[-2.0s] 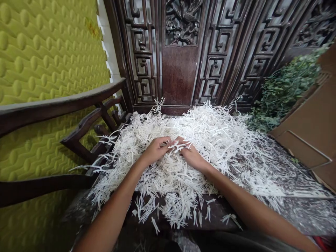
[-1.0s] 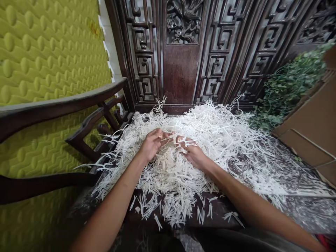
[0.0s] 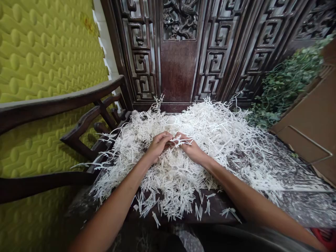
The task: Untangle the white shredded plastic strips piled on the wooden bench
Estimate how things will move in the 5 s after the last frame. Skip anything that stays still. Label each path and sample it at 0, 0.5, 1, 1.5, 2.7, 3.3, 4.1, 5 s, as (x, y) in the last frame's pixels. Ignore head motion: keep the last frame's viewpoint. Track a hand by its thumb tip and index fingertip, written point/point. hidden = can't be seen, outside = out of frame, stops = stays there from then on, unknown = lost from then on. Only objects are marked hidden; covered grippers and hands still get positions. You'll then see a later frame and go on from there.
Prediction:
left hand: (174, 136)/(173, 138) (165, 131)/(166, 140) (174, 141)/(171, 136) (174, 136)/(173, 142) (173, 135)/(172, 141) (174, 136)/(177, 141) (177, 137)/(174, 146) (176, 139)/(176, 145)
right hand: (176, 142)/(173, 144) (176, 137)/(176, 141) (182, 131)/(182, 135) (175, 138)/(175, 130) (173, 143)/(173, 131) (173, 144)/(171, 133) (177, 138)/(175, 129) (179, 136)/(178, 129)

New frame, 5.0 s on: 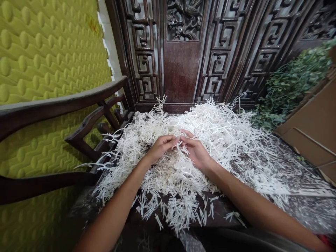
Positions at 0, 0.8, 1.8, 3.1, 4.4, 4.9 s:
left hand: (179, 140)/(179, 146) (178, 139)/(179, 143) (182, 146)/(180, 148) (178, 142)/(178, 145) (179, 143)/(177, 151) (181, 147)/(177, 150)

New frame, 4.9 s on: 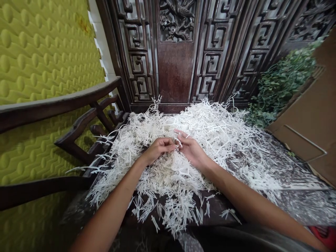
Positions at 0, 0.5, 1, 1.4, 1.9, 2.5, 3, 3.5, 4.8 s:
bunch of white plastic strips: (177, 146) (178, 148) (174, 142) (173, 141) (174, 143) (171, 142) (172, 143) (175, 145) (177, 150)
left hand: (177, 148)/(172, 150) (174, 149)/(167, 152) (170, 134)/(169, 147) (169, 135)/(169, 145) (172, 139)/(171, 145) (172, 139)/(172, 145) (172, 138)/(172, 144) (176, 144)/(175, 147) (176, 149)/(169, 156)
right hand: (177, 137)/(174, 130) (178, 138)/(176, 135) (182, 137)/(173, 130) (183, 132)/(169, 129) (174, 140)/(170, 128) (172, 141)/(171, 129) (175, 135)/(171, 129) (175, 140)/(173, 129) (177, 143)/(173, 135)

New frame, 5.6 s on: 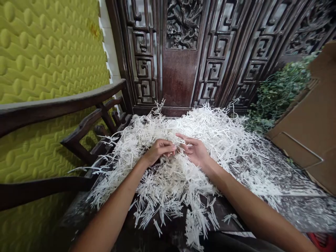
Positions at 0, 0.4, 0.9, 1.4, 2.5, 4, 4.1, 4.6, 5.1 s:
bunch of white plastic strips: (179, 149) (178, 147) (176, 147) (177, 147) (178, 149) (177, 149) (177, 149) (176, 149) (172, 144)
left hand: (177, 148)/(174, 154) (179, 149)/(175, 144) (173, 139)/(172, 151) (175, 143)/(176, 141) (175, 148)/(174, 149) (176, 144)/(176, 145) (175, 143)/(176, 145) (173, 140)/(173, 144) (171, 140)/(169, 137)
right hand: (183, 139)/(177, 134) (181, 140)/(176, 134) (180, 139)/(175, 133) (181, 138)/(177, 132) (178, 144)/(176, 139) (177, 143)/(175, 134) (177, 143)/(176, 134) (177, 143)/(174, 134) (176, 141)/(174, 136)

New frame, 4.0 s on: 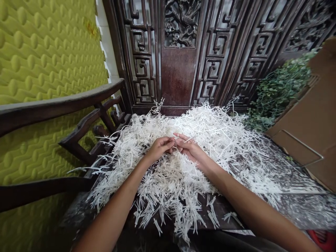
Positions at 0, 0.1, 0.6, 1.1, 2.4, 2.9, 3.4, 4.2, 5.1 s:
bunch of white plastic strips: (176, 148) (176, 148) (175, 148) (171, 143) (166, 154) (158, 171) (146, 196) (167, 151) (179, 152)
left hand: (175, 143)/(176, 144) (175, 142)/(175, 144) (172, 139)/(173, 143) (171, 139)/(169, 137) (176, 163)/(173, 141) (143, 116)/(149, 118) (88, 92)/(135, 97) (114, 85)/(155, 85) (182, 167)/(180, 154)
right hand: (177, 142)/(174, 133) (177, 142)/(176, 133) (177, 142)/(174, 133) (175, 140)/(173, 135) (174, 173)/(163, 148) unknown

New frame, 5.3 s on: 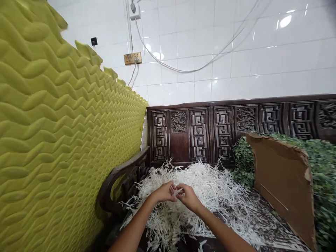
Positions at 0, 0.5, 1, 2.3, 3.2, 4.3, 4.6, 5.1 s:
bunch of white plastic strips: (176, 194) (181, 188) (181, 190) (184, 180) (183, 184) (180, 185) (172, 201) (183, 192)
left hand: (176, 204)/(175, 192) (180, 184)/(180, 187) (180, 198)/(180, 187) (187, 180)/(184, 177) (185, 180)/(184, 183) (183, 181)/(178, 186) (165, 173)/(164, 178) (177, 177)/(177, 178)
right hand: (179, 196)/(175, 191) (185, 188)/(183, 183) (183, 188)/(180, 184) (188, 181)/(184, 179) (184, 185)/(184, 188) (181, 185)/(183, 195) (172, 203)/(176, 210) (184, 189)/(182, 186)

